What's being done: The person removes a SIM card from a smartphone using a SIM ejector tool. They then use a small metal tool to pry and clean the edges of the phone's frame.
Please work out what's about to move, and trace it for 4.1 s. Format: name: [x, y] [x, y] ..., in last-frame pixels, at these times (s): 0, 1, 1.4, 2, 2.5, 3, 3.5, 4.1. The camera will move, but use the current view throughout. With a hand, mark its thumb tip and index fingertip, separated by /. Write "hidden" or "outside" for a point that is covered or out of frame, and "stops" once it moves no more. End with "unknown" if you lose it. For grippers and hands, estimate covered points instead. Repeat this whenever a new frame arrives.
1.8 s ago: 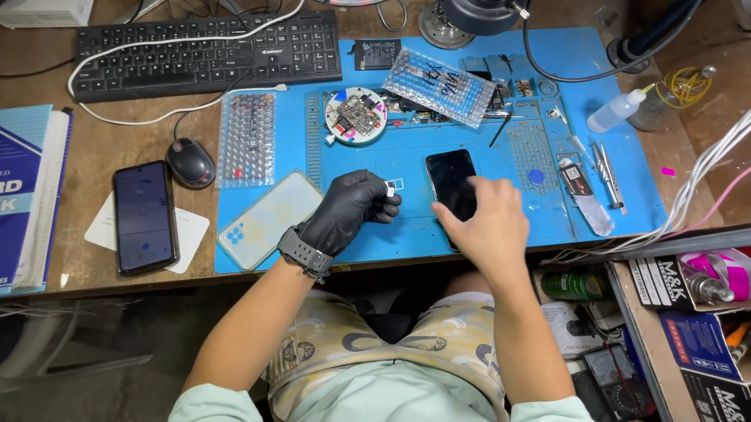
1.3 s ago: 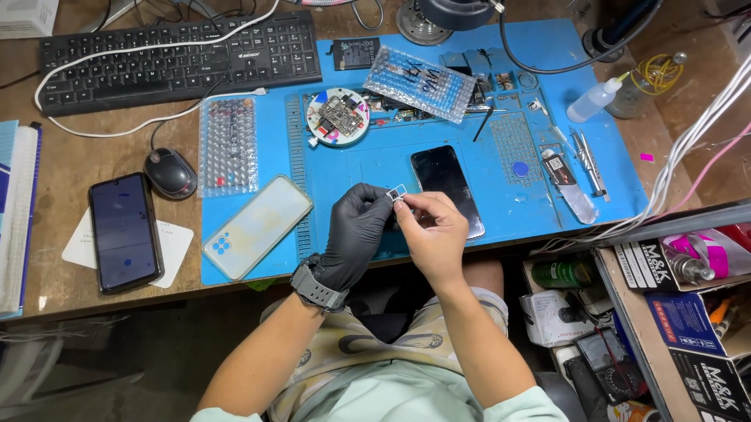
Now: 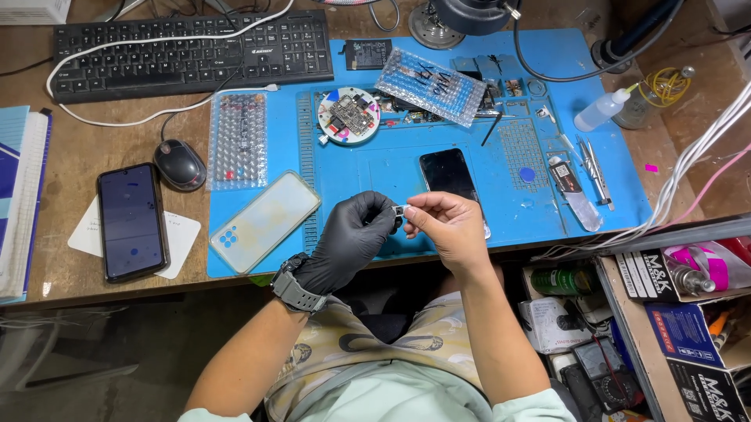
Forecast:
small white SIM card tray: [399, 211] [330, 172] stops
left hand: [391, 209]/[402, 216] [169, 256]/[265, 171] [326, 245]/[338, 166] [397, 298]/[373, 189] [390, 308]/[372, 209] [387, 304]/[373, 215] [404, 303]/[395, 236] [396, 326]/[388, 224]
right hand: [405, 211]/[410, 202] [334, 166]/[333, 161] [334, 220]/[333, 224] [367, 228]/[365, 232] [366, 245]/[361, 256] [376, 261]/[369, 253] [381, 271]/[371, 278] [390, 262]/[388, 257]

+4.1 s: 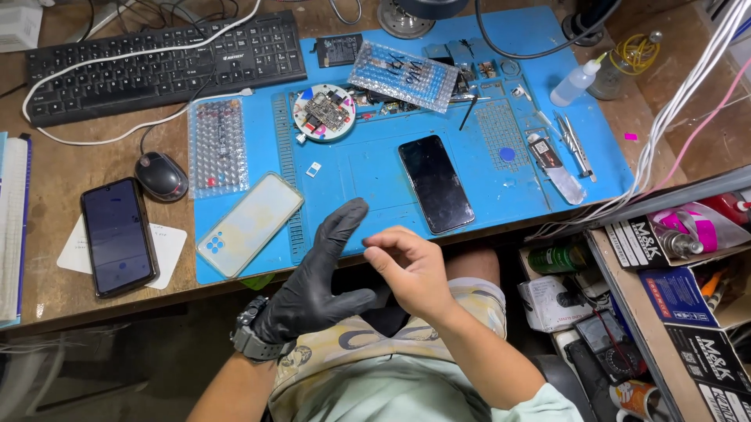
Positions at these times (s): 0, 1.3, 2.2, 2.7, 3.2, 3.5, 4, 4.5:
black-screen smartphone with silver frame: [435, 184] [433, 180] [412, 155] [408, 151] [407, 155] [405, 155] [416, 159] [428, 175]
thin metal pry tool: [576, 145] [576, 145] [576, 145] [576, 145] [576, 145] [579, 130] [540, 164] [491, 206]
left hand: [379, 311]/[363, 211] [414, 120]/[397, 145] [406, 130]/[402, 117] [402, 124]/[405, 116] [398, 145]/[404, 125] [388, 147]/[400, 129] [393, 144]/[404, 128] [395, 154]/[398, 137]
right hand: [370, 249]/[368, 245] [428, 226]/[475, 178] [452, 192]/[482, 153] [583, 138]/[582, 137] [579, 132]/[572, 136] [586, 134]/[588, 136] [580, 146]/[588, 130] [461, 197]/[468, 188]

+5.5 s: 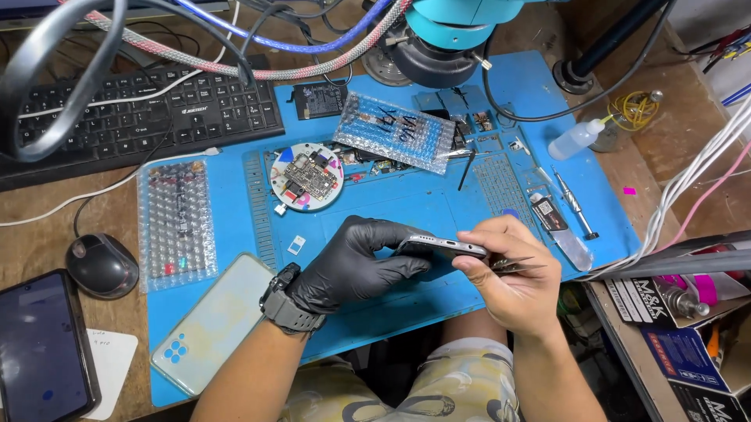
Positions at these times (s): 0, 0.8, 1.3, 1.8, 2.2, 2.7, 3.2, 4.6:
black-screen smartphone with silver frame: [444, 250] [443, 250] [432, 237] [434, 239] stops
thin metal pry tool: [507, 265] [498, 265] [475, 265] [465, 257] [462, 259] [457, 263] stops
left hand: [428, 268]/[438, 243] [430, 264]/[440, 240] [430, 256]/[428, 221] [431, 259]/[431, 225] stops
right hand: [456, 258]/[463, 238] [507, 268]/[504, 254] [472, 267]/[468, 236] [468, 255]/[460, 255] [471, 256]/[462, 257] [469, 265]/[460, 255] [461, 262]/[452, 256] [458, 264]/[454, 253]

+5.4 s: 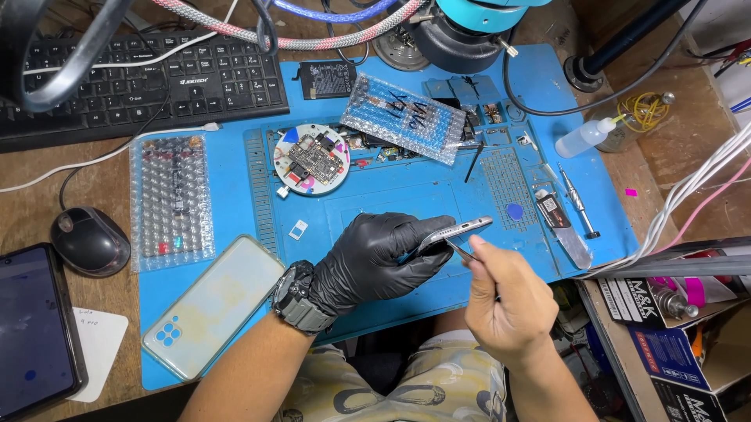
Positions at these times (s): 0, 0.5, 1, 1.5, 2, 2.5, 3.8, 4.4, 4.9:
right hand: [480, 264]/[477, 244] [470, 268]/[464, 246] [475, 269]/[471, 245] [466, 263]/[469, 252] [465, 264]/[462, 252] [472, 268]/[465, 257] [462, 266]/[467, 256] [461, 261]/[465, 252] [459, 268]/[465, 255]

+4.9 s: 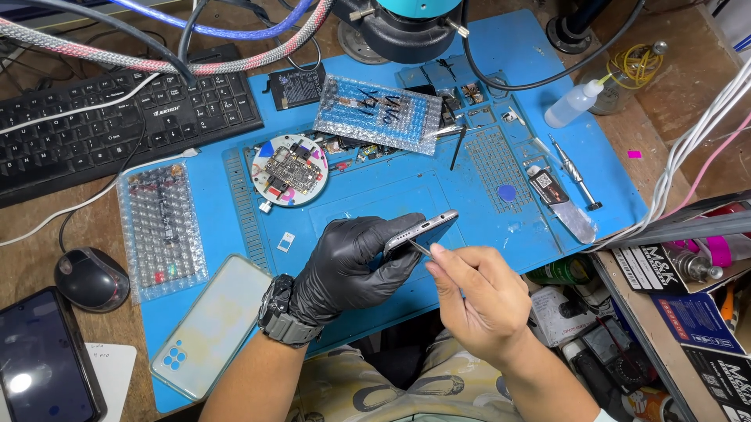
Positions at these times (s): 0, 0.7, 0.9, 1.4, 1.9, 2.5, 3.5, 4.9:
thin metal pry tool: [431, 254] [433, 254] [445, 267] [446, 267] [446, 264] [435, 253] [442, 257] [443, 253]
right hand: [436, 264]/[438, 251] [442, 266]/[441, 245] [428, 272]/[446, 245] [434, 268]/[448, 243] [428, 269]/[444, 245] [434, 259]/[442, 252] [438, 258]/[444, 252] [456, 262]/[458, 233]

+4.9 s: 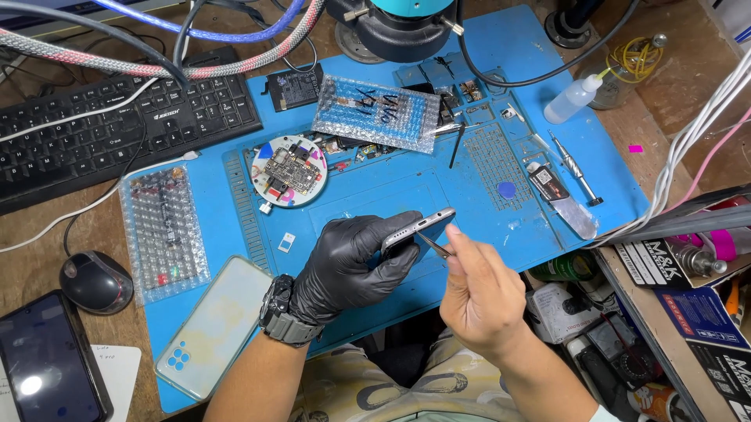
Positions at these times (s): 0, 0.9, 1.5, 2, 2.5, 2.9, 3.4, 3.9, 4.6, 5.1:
black-screen smartphone with silver frame: [417, 233] [416, 233] [408, 239] [407, 243] [413, 242] [416, 236] [417, 239] [420, 237] [432, 230] [433, 237]
thin metal pry tool: [441, 251] [437, 243] [456, 253] [457, 270] [418, 262] [412, 260] [414, 260] [416, 260] [440, 262] [442, 258]
left hand: [413, 247]/[417, 216] [413, 248]/[417, 214] [406, 248]/[412, 221] [411, 252]/[412, 224] [415, 259]/[416, 223] [414, 258]/[417, 221] [415, 259]/[418, 223] [419, 258]/[418, 223] stops
right hand: [455, 260]/[456, 231] [445, 253]/[446, 236] [454, 259]/[457, 243] [453, 272]/[455, 257] [430, 271]/[422, 263] [425, 266]/[416, 265] [437, 264]/[420, 254] [436, 262]/[423, 261] [431, 263]/[439, 258] [454, 264]/[450, 250]

